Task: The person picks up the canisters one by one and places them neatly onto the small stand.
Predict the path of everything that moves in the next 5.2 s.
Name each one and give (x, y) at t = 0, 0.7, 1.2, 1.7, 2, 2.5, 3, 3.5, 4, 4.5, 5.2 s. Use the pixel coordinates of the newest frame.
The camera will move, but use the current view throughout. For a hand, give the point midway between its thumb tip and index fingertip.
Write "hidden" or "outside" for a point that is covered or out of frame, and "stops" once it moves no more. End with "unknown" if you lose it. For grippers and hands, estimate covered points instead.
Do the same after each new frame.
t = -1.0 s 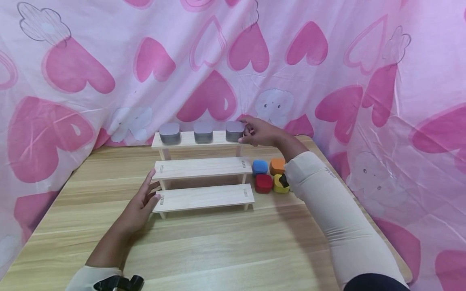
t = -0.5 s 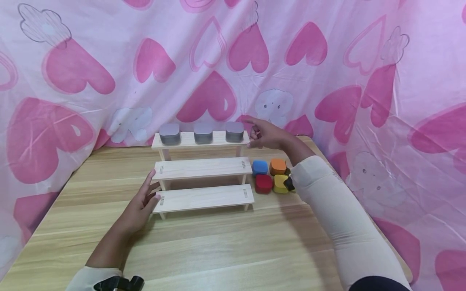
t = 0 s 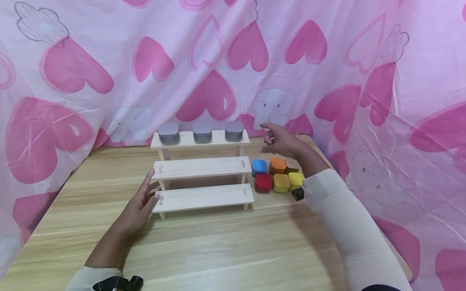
yellow canister: (296, 180) (296, 180) (296, 180) (296, 180) (296, 180) (296, 182) (297, 181) (297, 181) (299, 180) (300, 176) (298, 166)
right hand: (260, 137) (278, 156) (290, 167) (299, 173) (301, 176) (300, 180) (298, 183) (300, 182) (301, 181) (305, 176) (303, 167)

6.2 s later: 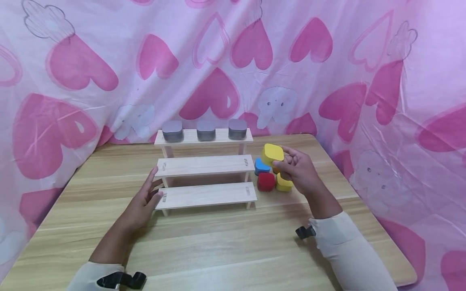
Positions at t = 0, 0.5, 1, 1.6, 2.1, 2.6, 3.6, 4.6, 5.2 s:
yellow canister: (273, 154) (248, 153) (224, 152) (190, 159) (177, 160) stops
right hand: (274, 153) (250, 151) (223, 150) (190, 159) (175, 160) (173, 162) (173, 161) (179, 160) (205, 166)

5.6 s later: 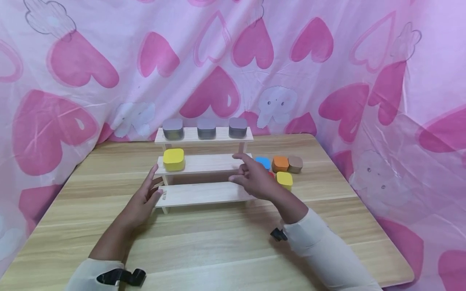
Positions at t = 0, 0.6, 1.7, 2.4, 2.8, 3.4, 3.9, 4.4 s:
right hand: (231, 167) (267, 166) (289, 177) (287, 181) (287, 182) (288, 182) (290, 179) (289, 174)

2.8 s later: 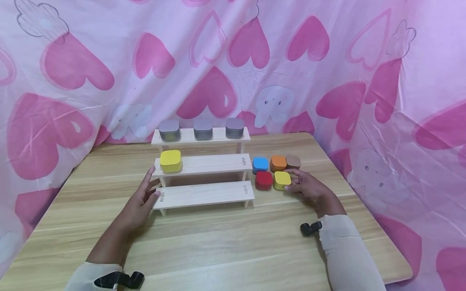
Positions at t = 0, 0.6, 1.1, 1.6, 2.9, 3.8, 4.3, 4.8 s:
yellow canister: (282, 180) (284, 180) (285, 178) (283, 173) (256, 155) (214, 156) (206, 158) (204, 159)
right hand: (285, 181) (287, 181) (288, 178) (286, 174) (258, 154) (213, 157) (207, 161) (206, 162)

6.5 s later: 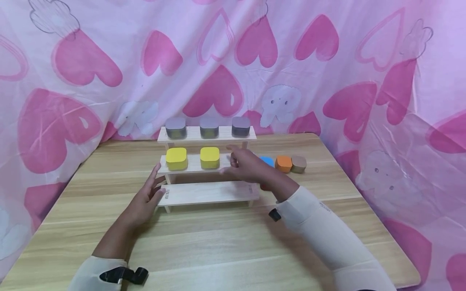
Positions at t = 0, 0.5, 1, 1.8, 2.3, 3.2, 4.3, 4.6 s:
right hand: (222, 159) (241, 161) (267, 160) (276, 172) (275, 177) stops

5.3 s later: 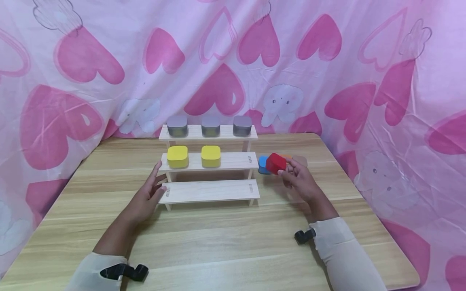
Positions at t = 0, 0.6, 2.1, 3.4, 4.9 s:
red canister: (276, 163) (273, 155) (245, 155) stops
right hand: (279, 164) (277, 155) (247, 154) (246, 156) (258, 155)

